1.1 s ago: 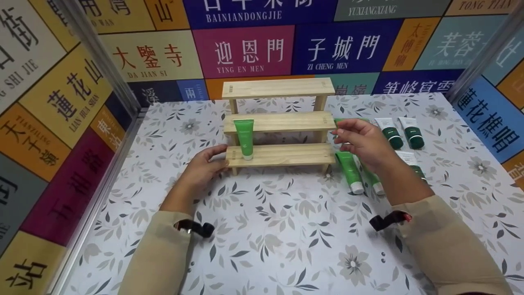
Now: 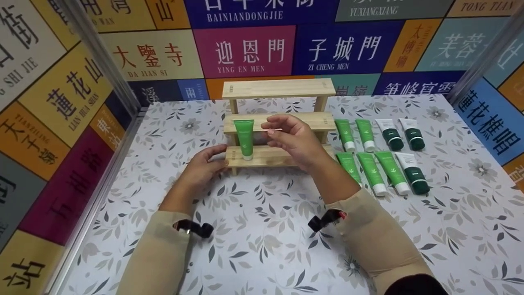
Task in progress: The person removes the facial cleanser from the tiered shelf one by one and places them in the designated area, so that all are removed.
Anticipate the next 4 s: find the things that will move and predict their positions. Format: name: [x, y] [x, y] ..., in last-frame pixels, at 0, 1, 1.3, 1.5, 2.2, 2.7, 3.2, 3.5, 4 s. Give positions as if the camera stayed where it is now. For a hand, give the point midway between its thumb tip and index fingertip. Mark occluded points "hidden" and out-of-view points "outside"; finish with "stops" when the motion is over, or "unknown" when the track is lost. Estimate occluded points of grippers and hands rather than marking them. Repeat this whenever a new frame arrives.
light green facial cleanser tube with white cap: [245, 138] [247, 139] [250, 138] [255, 138] [269, 137] [301, 139] [349, 136] [376, 141] [414, 146]
right hand: [273, 123] [258, 122] [262, 120] [266, 118] [281, 114] [316, 115] [366, 112] [395, 116] [436, 121]

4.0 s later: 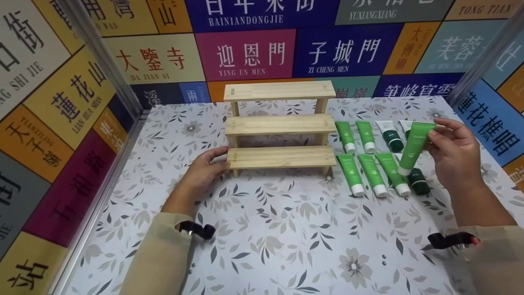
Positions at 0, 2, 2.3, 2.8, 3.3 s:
light green facial cleanser tube with white cap: [413, 147] [437, 172] stops
right hand: [436, 123] [444, 146] [451, 148] [445, 136] [420, 125]

